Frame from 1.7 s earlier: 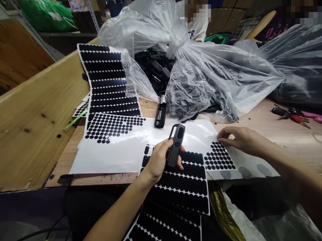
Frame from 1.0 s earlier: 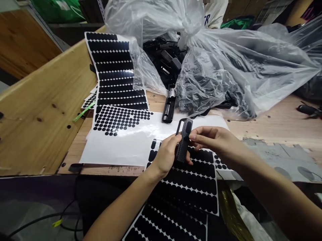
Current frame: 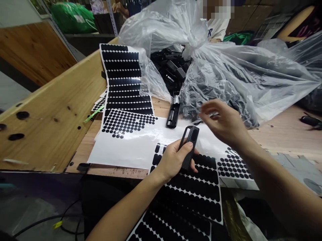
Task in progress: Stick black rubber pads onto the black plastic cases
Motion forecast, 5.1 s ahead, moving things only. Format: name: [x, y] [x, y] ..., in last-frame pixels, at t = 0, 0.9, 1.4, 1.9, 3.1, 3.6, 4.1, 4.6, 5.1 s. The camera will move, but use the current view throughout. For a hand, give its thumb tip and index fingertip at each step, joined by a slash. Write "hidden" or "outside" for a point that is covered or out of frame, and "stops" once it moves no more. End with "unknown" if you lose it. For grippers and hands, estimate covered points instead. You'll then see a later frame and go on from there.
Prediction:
black plastic case: [188, 147] [187, 146] [191, 144] [186, 142] [186, 157] [185, 147] [182, 146] [186, 146] [185, 145]
black plastic case: [173, 114] [229, 172] [209, 157] [196, 151] [201, 169] [201, 160] [194, 156] [198, 159] [196, 159]
oval black rubber pad: hidden hidden hidden hidden hidden hidden [208, 174] [210, 147] [204, 147]
left hand: [194, 141]/[196, 150] [192, 140]/[194, 147] [204, 147]/[200, 141] [202, 149]/[194, 141] [204, 178]/[193, 150] [204, 163]/[192, 146] [193, 154]/[189, 145] stops
right hand: [194, 117]/[192, 114] [235, 179]/[208, 166] [213, 143]/[202, 128] [215, 155]/[218, 159] [212, 160]/[214, 164] [206, 174]/[207, 181] [215, 173]/[213, 175] [218, 145]/[217, 149] [211, 143]/[209, 146]

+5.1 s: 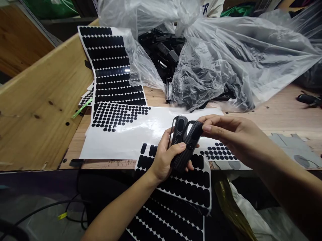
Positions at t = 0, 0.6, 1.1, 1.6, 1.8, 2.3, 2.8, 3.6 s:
oval black rubber pad: [196, 133] [196, 133] [195, 133] [197, 132] [195, 131] [190, 128] stops
right hand: [202, 128]/[201, 131] [201, 128]/[201, 131] [200, 131]/[199, 123] [218, 142]/[217, 144] [218, 144]/[219, 146] [189, 141]/[191, 143] [188, 140]/[191, 143] [194, 106]/[200, 105]

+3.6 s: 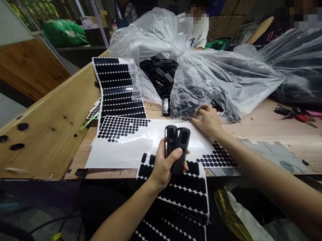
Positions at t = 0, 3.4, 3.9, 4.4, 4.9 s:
black plastic case: [181, 149] [174, 149] [174, 148] [176, 147] [173, 146]
black plastic case: hidden hidden [216, 145] [218, 145] [191, 129]
clear plastic bag of black cases: [192, 74] [194, 66] stops
oval black rubber pad: [184, 137] [177, 135] [176, 134] [178, 134] [174, 132]
left hand: [184, 147]/[176, 140] [171, 141]/[174, 139] stops
right hand: [189, 118]/[194, 117] [180, 89]/[182, 87] [183, 89]/[181, 98] [217, 147]/[213, 140] [192, 126]/[190, 127]

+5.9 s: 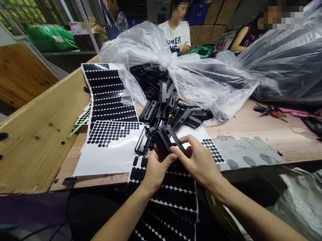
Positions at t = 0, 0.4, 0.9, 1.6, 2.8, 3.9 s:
black plastic case: [176, 142] [170, 148] [165, 148] [162, 150] [162, 152] [159, 153]
left hand: [175, 153]/[171, 145] [168, 149]/[168, 143] [163, 148]/[165, 139] [159, 150]/[163, 143] [163, 148]/[166, 145] [161, 143]/[165, 143]
right hand: [173, 146]/[176, 146] [197, 141]/[194, 140] [199, 141]/[204, 143] [169, 150]/[173, 152] [168, 149]/[176, 145] [184, 173]/[185, 167]

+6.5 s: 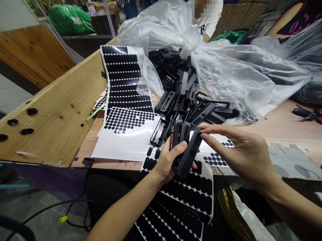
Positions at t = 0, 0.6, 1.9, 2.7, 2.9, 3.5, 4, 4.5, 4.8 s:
black plastic case: [177, 135] [178, 135] [169, 133] hidden hidden hidden hidden hidden hidden
black plastic case: [184, 137] [185, 137] [174, 136] hidden hidden hidden hidden hidden hidden
black plastic case: [189, 151] [189, 153] [179, 142] [177, 141] stops
round black rubber pad: hidden hidden hidden [200, 143] [195, 142] [192, 142] [192, 143] stops
left hand: [187, 140]/[186, 140] [188, 142]/[186, 140] [186, 143]/[175, 128] [184, 142]/[177, 129] stops
right hand: [203, 136]/[200, 133] [191, 147]/[191, 132] [226, 134]/[224, 140] [202, 143]/[202, 147] [193, 142]/[194, 146] [192, 144]/[193, 147] [190, 144]/[194, 144] [203, 162]/[201, 160] [204, 171]/[201, 170]

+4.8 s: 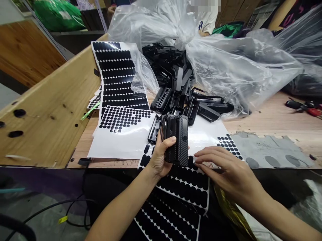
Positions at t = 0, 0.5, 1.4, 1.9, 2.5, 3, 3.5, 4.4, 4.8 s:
black plastic case: [171, 136] [171, 138] [171, 138] [171, 138] [171, 137] [171, 137] [170, 138] [291, 175] hidden
black plastic case: [182, 141] [180, 143] [180, 144] [180, 144] [180, 145] [180, 145] [179, 145] [310, 183] hidden
oval black rubber pad: [191, 161] [190, 126] [185, 128] [185, 129] [185, 130] [184, 130] hidden hidden hidden
left hand: [177, 137]/[174, 127] [173, 138]/[176, 130] [175, 138]/[177, 129] [174, 138]/[176, 129] [174, 139]/[177, 129] [173, 139]/[176, 130] [173, 139]/[177, 127] [191, 141]/[186, 131] [189, 144]/[189, 142]
right hand: [199, 165]/[196, 165] [191, 118]/[188, 120] [185, 123]/[187, 123] [184, 125]/[186, 125] [183, 124]/[185, 124] [183, 124]/[185, 124] [181, 133]/[174, 119] [289, 197]/[313, 153] [251, 159]/[260, 140]

